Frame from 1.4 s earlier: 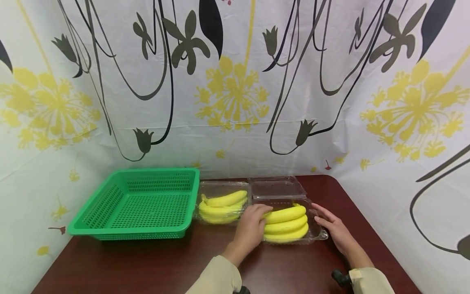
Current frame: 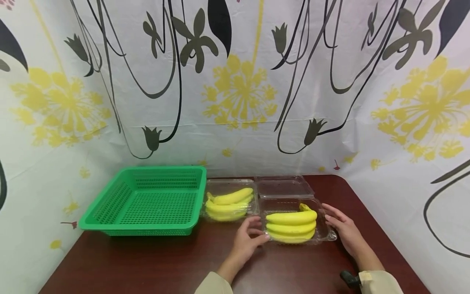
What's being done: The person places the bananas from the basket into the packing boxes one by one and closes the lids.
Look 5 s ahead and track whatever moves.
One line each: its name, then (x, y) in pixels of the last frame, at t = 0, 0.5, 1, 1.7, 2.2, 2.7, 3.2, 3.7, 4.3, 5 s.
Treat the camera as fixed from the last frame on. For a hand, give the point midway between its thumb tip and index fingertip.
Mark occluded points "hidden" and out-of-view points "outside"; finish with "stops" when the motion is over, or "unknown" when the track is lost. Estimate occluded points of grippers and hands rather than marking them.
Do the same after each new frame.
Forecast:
clear plastic clamshell box: (292, 212) (292, 212) (292, 212) (297, 210) (296, 208) (300, 210) (301, 213) (302, 218) (301, 221) (295, 215)
right hand: (329, 210) (332, 196) (327, 185) (332, 186) (336, 187) (336, 188) (338, 190) (336, 195) (333, 205) (328, 203)

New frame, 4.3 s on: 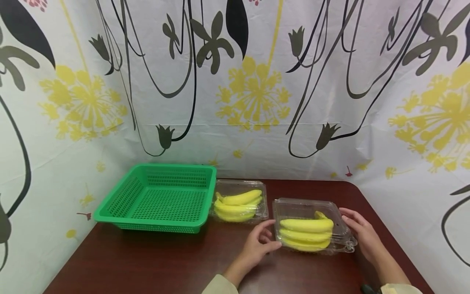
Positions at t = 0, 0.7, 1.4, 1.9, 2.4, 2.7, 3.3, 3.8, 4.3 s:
bunch of yellow bananas: (306, 233) (302, 226) (299, 220) stops
clear plastic clamshell box: (311, 226) (305, 220) (302, 215) stops
left hand: (282, 231) (282, 222) (281, 223) (283, 225) (283, 225) (282, 226) (283, 227) (282, 224) (280, 220)

